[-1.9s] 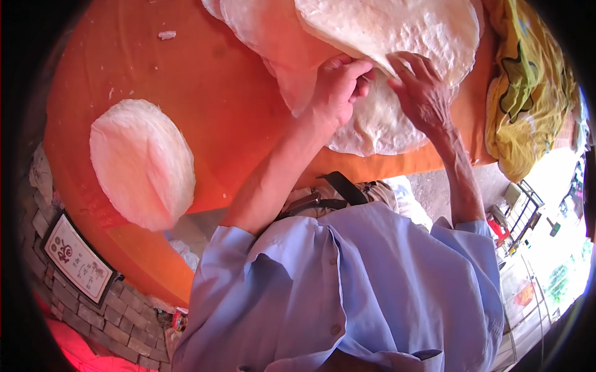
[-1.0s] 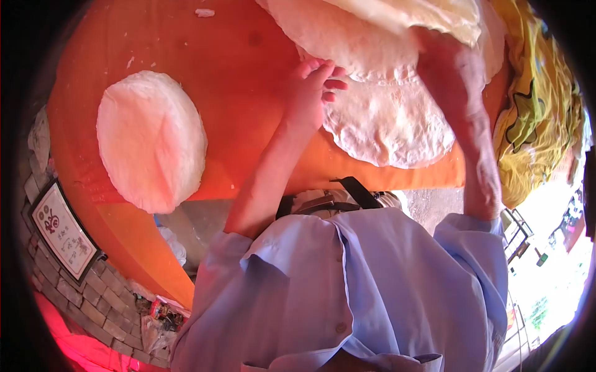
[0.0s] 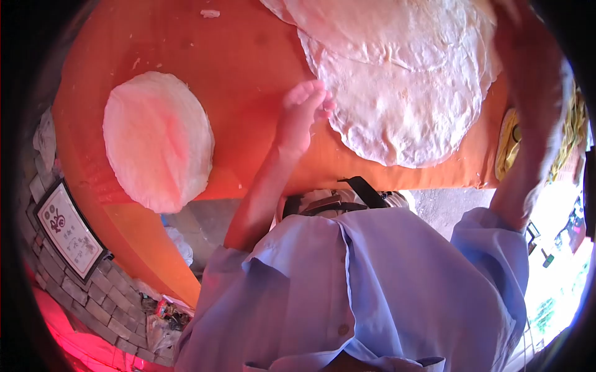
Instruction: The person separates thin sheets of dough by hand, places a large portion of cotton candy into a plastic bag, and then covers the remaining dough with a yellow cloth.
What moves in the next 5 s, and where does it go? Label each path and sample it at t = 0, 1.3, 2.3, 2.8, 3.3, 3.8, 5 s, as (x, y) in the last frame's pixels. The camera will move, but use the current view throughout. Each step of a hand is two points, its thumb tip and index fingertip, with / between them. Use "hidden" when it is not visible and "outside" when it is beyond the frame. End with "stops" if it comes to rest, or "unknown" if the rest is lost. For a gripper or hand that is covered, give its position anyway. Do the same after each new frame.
bunch of thin round dough sheets: hidden (395, 6) (402, 50) (403, 99) (414, 110) (415, 124) (420, 108)
left hand: (320, 87)/(323, 83) (345, 28)/(351, 28) (344, 127)/(340, 132) (349, 135)/(364, 135) (345, 134)/(359, 130) (357, 138)/(371, 132) (371, 149)/(373, 137)
right hand: outside (388, 35)/(388, 20) (418, 91)/(412, 80) (426, 159)/(418, 144) (442, 163)/(436, 147) (410, 187)/(425, 154) (353, 126)/(368, 127)

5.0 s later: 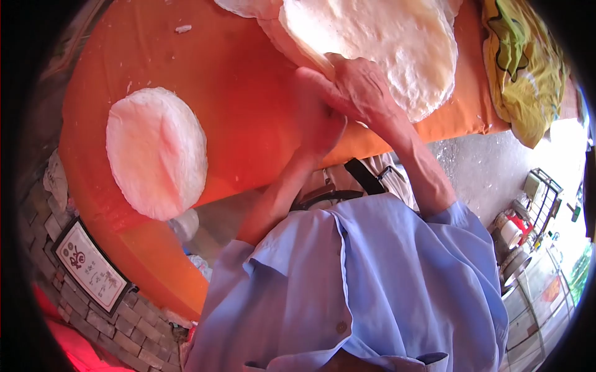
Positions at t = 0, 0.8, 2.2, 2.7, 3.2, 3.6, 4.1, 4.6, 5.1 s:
bunch of thin round dough sheets: (377, 42) (247, 57) (152, 167) (160, 163) hidden hidden hidden hidden hidden
bunch of thin round dough sheets: hidden hidden (327, 9) (327, 9) (327, 9) outside outside outside (321, 28)
left hand: (344, 95)/(345, 86) (208, 97)/(222, 77) (146, 214)/(146, 210) (146, 213)/(149, 201) (144, 225)/(144, 219) (199, 144)/(199, 135) (306, 46)/(309, 45) (289, 1)/(304, 3) (262, 67)/(261, 56)
right hand: (317, 74)/(336, 76) outside (163, 138)/(176, 131) (174, 111)/(178, 95) (280, 78)/(280, 45) (365, 57)/(355, 40) (398, 5)/(392, 3) (365, 35)/(364, 34) outside

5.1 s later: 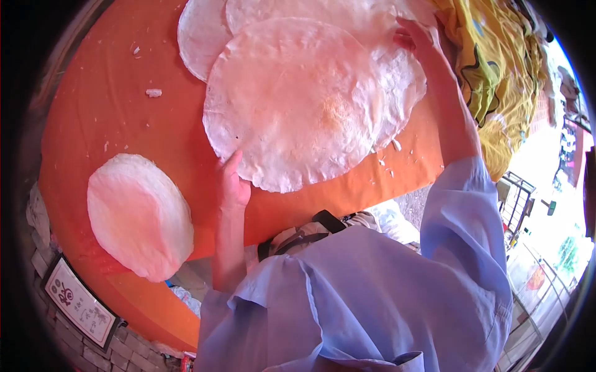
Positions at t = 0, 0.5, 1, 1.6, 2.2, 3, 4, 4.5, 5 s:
bunch of thin round dough sheets: (293, 104) (284, 113) (273, 122) (272, 139) (504, 13) (369, 40) (425, 16) (328, 7) (254, 47)
left hand: (239, 151)/(236, 134) (231, 161)/(230, 144) (212, 170)/(225, 148) (243, 178)/(248, 160) (287, 119)/(296, 112) (333, 81)/(334, 79) (255, 102)/(256, 96) (236, 90)/(238, 87) (226, 85)/(243, 83)
right hand: (399, 18)/(398, 23) outside (343, 128)/(341, 130) (325, 180)/(343, 152) unknown

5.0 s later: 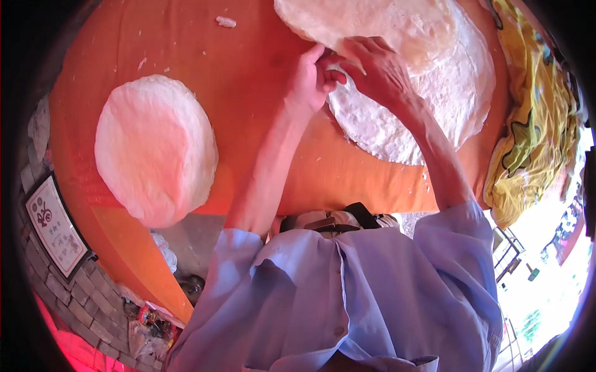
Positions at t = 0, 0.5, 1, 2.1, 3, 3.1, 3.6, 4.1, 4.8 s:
bunch of thin round dough sheets: (368, 23) (388, 54) (403, 84) (505, 110) (423, 68) (423, 71) (491, 90) (404, 89) (388, 101)
left hand: (322, 45)/(338, 51) (324, 115)/(326, 109) (347, 127)/(350, 130) (380, 128)/(381, 119) (391, 88)/(399, 90) (391, 88)/(399, 88) (333, 114)/(329, 109) (348, 115)/(360, 119) (343, 127)/(332, 98)
right hand: (355, 55)/(353, 51) (455, 41)/(446, 29) (422, 136)/(414, 124) (499, 120)/(506, 107) (417, 102)/(416, 87) (407, 105)/(413, 87) (477, 100)/(474, 94) (392, 131)/(395, 126) (491, 118)/(489, 118)

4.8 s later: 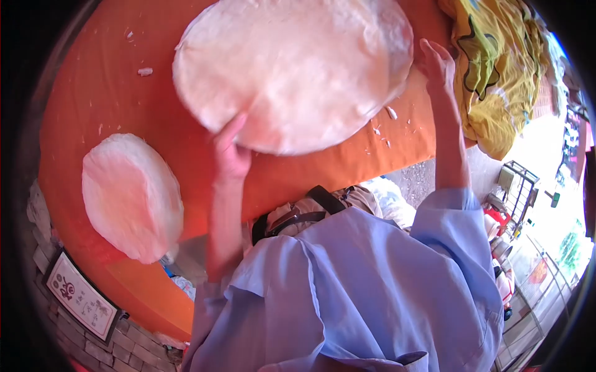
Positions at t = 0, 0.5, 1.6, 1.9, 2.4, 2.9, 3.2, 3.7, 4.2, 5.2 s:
bunch of thin round dough sheets: (284, 73) (248, 102) (235, 121) (233, 127) (214, 182) (241, 125) (245, 113) (142, 187) (138, 216) hidden
left hand: (246, 116)/(234, 95) (207, 158)/(197, 139) (195, 181)/(204, 161) (211, 179)/(207, 163) (171, 174)/(184, 151) (191, 163)/(191, 158) (196, 155)/(194, 156) (109, 238)/(109, 236) (127, 253)/(127, 251) (133, 247)/(130, 240)
right hand: (421, 41)/(422, 43) (431, 16)/(430, 14) (310, 83)/(320, 87) (258, 141)/(266, 96) (196, 168)/(183, 148) (301, 71)/(307, 55) (310, 64)/(318, 54) (140, 28)/(143, 16) (125, 167)/(128, 139) (133, 167)/(130, 132)

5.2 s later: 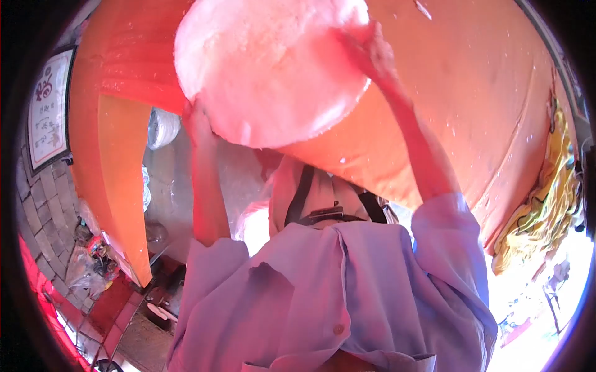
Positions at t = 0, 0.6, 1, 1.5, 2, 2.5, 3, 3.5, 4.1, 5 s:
thick stack of round dough sheets: (272, 67) (313, 77) (319, 73) (313, 70) (315, 65) (319, 53) (325, 37) (331, 36) (301, 27) (307, 25)
left hand: (199, 96)/(200, 86) (195, 98)/(193, 90) (195, 97)/(193, 89) (193, 102)/(185, 89) (201, 102)/(190, 90) (209, 104)/(193, 96) (204, 129)/(190, 121) (233, 130)/(219, 125) (244, 127)/(230, 126) (254, 116)/(233, 118)
right hand: (341, 38)/(370, 19) outside outside (184, 36)/(187, 17) (191, 40)/(198, 25) (187, 44)/(188, 29) (219, 50)/(200, 43) (282, 2)/outside unknown

